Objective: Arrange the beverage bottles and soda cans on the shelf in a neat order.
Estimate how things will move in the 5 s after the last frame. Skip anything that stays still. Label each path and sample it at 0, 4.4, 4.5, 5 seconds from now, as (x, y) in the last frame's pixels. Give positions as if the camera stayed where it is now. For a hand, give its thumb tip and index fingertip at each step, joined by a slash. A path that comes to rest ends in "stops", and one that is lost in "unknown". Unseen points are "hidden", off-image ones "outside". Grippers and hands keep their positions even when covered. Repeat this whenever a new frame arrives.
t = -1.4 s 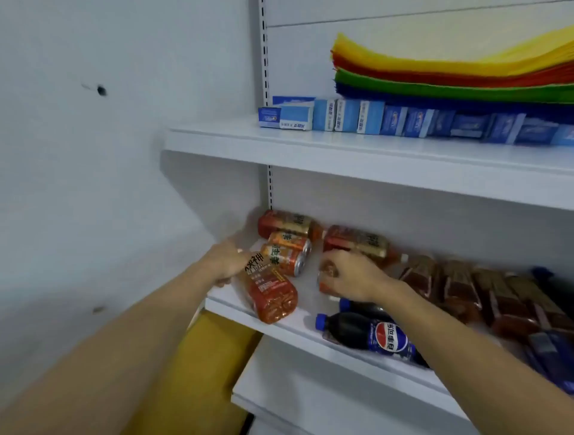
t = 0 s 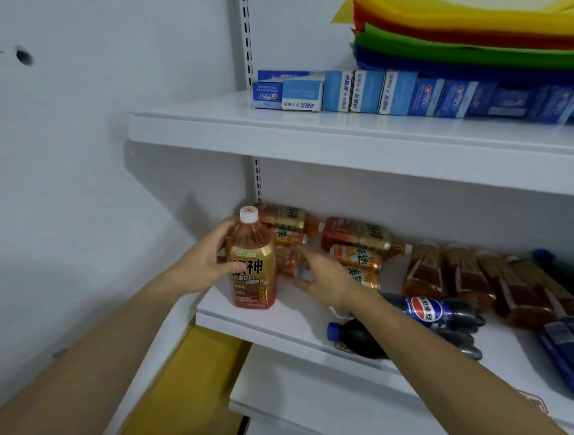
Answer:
large amber drink bottle: (361, 238) (346, 213) (342, 211) (348, 207)
left hand: (248, 268)/(251, 222) (248, 212)/(239, 230) (248, 213)/(240, 230) (247, 211)/(239, 225)
right hand: (292, 281)/(288, 248) (335, 182)/(338, 181) (335, 179)/(336, 177) (344, 257)/(347, 246)

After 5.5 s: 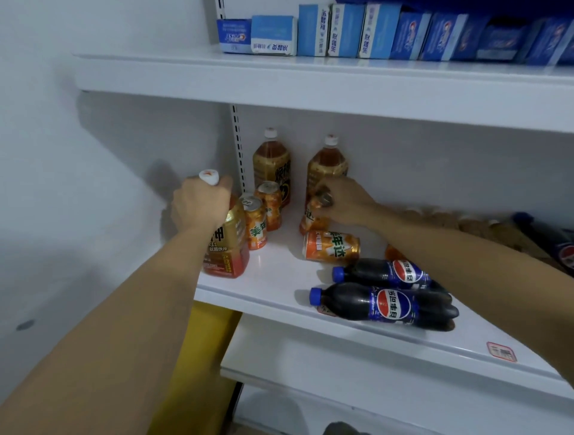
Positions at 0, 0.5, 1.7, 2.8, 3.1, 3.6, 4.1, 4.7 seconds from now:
orange soda can: (332, 247) (329, 245) (291, 234) stops
Pepsi bottle: (399, 274) (399, 274) (387, 257) (358, 210) stops
Pepsi bottle: (387, 304) (387, 304) (387, 304) (356, 248) (343, 242) (348, 239) (333, 234) (338, 234)
small amber drink bottle: (408, 237) (408, 237) (408, 237) (408, 237) (408, 237) (396, 241) (380, 216) (384, 218)
left hand: (224, 176)/(217, 192) (225, 174)/(216, 189) (230, 167)/(183, 141) (355, 204)/(364, 186) (353, 198)/(366, 178) (359, 256)/(331, 218) (353, 284)/(319, 266) (398, 300)/(388, 293)
right hand: (311, 211)/(318, 196) (338, 265)/(331, 232) (344, 238)/(339, 231) (364, 290)/(361, 261) (348, 282)/(347, 261) (387, 220)/(408, 201) (374, 219)/(385, 186) (428, 226)/(439, 205)

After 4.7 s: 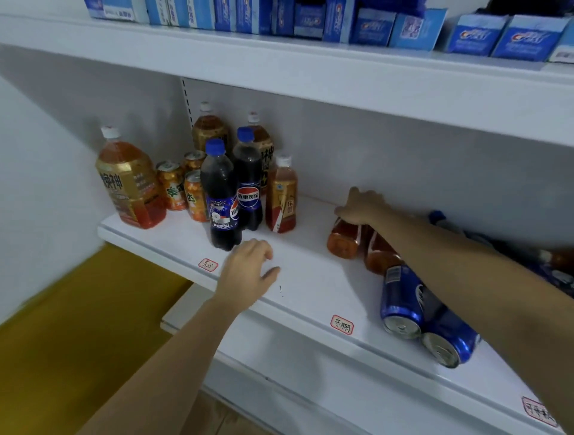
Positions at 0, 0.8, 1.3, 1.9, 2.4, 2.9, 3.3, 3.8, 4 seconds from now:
small amber drink bottle: (348, 234) (322, 197) (324, 191) stops
small amber drink bottle: (381, 254) (381, 254) (375, 244) (356, 191) stops
small amber drink bottle: (415, 249) (415, 249) (415, 249) (415, 249) (404, 219) (395, 213) (398, 209) stops
blue Pepsi can: (403, 301) (403, 301) (403, 301) (403, 301) (403, 301) (403, 301) (403, 307) (358, 259) (338, 235)
left hand: (276, 268)/(267, 260) (294, 260)/(296, 238) stops
right hand: (332, 209)/(355, 193) (322, 212)/(335, 186) (348, 221)/(364, 204) (360, 212)/(383, 178) (388, 191)/(404, 161) (387, 201)/(410, 161) (379, 269)/(399, 276) (361, 287)/(362, 245) (331, 240)/(340, 213)

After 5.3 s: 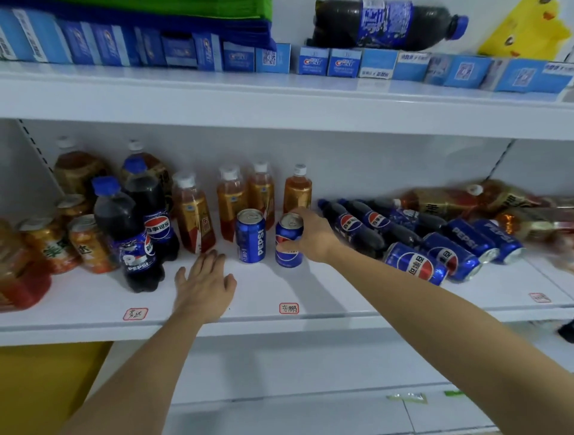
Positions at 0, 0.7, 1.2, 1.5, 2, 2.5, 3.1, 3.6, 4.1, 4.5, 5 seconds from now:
Pepsi bottle: (352, 227) (361, 234) (338, 192) (335, 194) (328, 191) stops
Pepsi bottle: (380, 222) hidden hidden hidden (372, 207) (355, 189) stops
Pepsi bottle: (413, 220) (413, 220) hidden hidden hidden hidden (387, 188) (375, 183) stops
blue Pepsi can: (415, 265) (415, 265) (415, 265) (415, 265) (415, 265) (415, 265) (415, 265) (415, 265) (383, 241) (347, 237) (337, 244)
left hand: (228, 270)/(221, 250) (226, 272)/(219, 252) (249, 276)/(222, 262) (248, 274)/(221, 261) (250, 274)/(222, 262) (249, 274)/(222, 261) (250, 275)/(222, 261) (248, 276)/(222, 262) (248, 276)/(223, 263) (251, 275)/(224, 262) (254, 277)/(225, 263)
right hand: (278, 248)/(287, 217) (341, 232)/(344, 212) (324, 202)/(329, 178) (334, 218)/(332, 186) (348, 201)/(354, 178) (345, 197)/(356, 164) (376, 179)/(386, 162) (385, 214)/(389, 199) (372, 247)/(362, 220) (341, 252)/(335, 217) (353, 267)/(326, 227)

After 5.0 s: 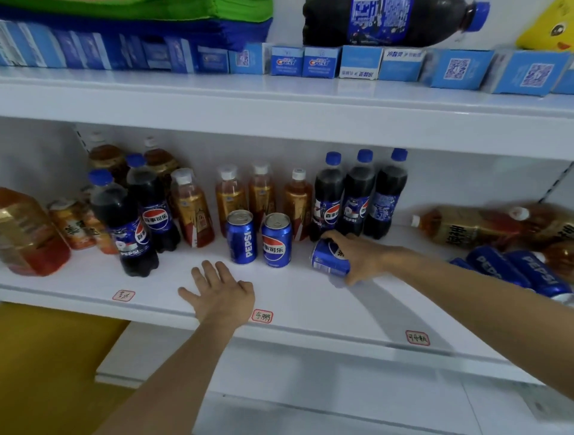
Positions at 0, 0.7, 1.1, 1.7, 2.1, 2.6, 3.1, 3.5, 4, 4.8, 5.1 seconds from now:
blue Pepsi can: (333, 257) (314, 243) stops
blue Pepsi can: (479, 292) (479, 292) (479, 292) (479, 292) (479, 292) (446, 274) (383, 242) (383, 242) (383, 242) (383, 247) (381, 230)
blue Pepsi can: (496, 267) (496, 267) (496, 267) (496, 267) (496, 267) (496, 267) (496, 267) (497, 278) (466, 269) (422, 240) (422, 240)
large amber drink bottle: (468, 227) (468, 227) (480, 224) (456, 213) (447, 206) stops
left hand: (239, 279)/(216, 261) (243, 281)/(221, 263) (267, 284)/(265, 291) (348, 296)/(339, 292) (344, 293)/(339, 288) (348, 293)/(341, 286) (347, 292)/(340, 286) (377, 288)/(375, 280) (376, 289)/(370, 282) (373, 291)/(361, 290) (374, 293)/(361, 295)
right hand: (344, 285)/(323, 237) (323, 252)/(326, 219) (430, 232)/(429, 214) (445, 177)/(448, 181) (472, 176)/(477, 175) (437, 284)/(423, 253) (411, 247)/(409, 218) (470, 274)/(465, 251) (482, 295)/(458, 252) (397, 244)/(368, 229) (386, 232)/(397, 214)

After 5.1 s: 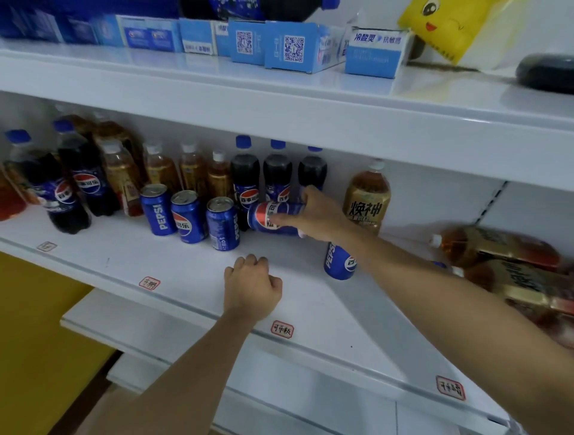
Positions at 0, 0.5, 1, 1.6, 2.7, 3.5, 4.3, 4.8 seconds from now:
blue Pepsi can: (276, 218) (276, 203) (264, 229) stops
blue Pepsi can: (444, 299) (444, 299) (444, 299) (437, 295) (361, 246) stops
large amber drink bottle: (499, 248) (499, 248) (499, 248) (499, 248) (512, 247) (531, 248) outside outside
large amber drink bottle: (522, 287) (522, 287) (522, 287) (522, 287) (522, 287) (522, 287) (473, 266) (432, 250)
left hand: (267, 280)/(259, 281) (267, 278)/(261, 280) (266, 276)/(257, 287) (331, 297)/(316, 304) (345, 290)/(335, 298) (380, 311)/(373, 284) stops
right hand: (270, 219)/(299, 204) (259, 219)/(263, 211) (253, 243)/(274, 211) (404, 288)/(424, 263) (439, 252)/(438, 230) (462, 184)/(469, 180) (458, 260)/(466, 226) (511, 284)/(509, 261)

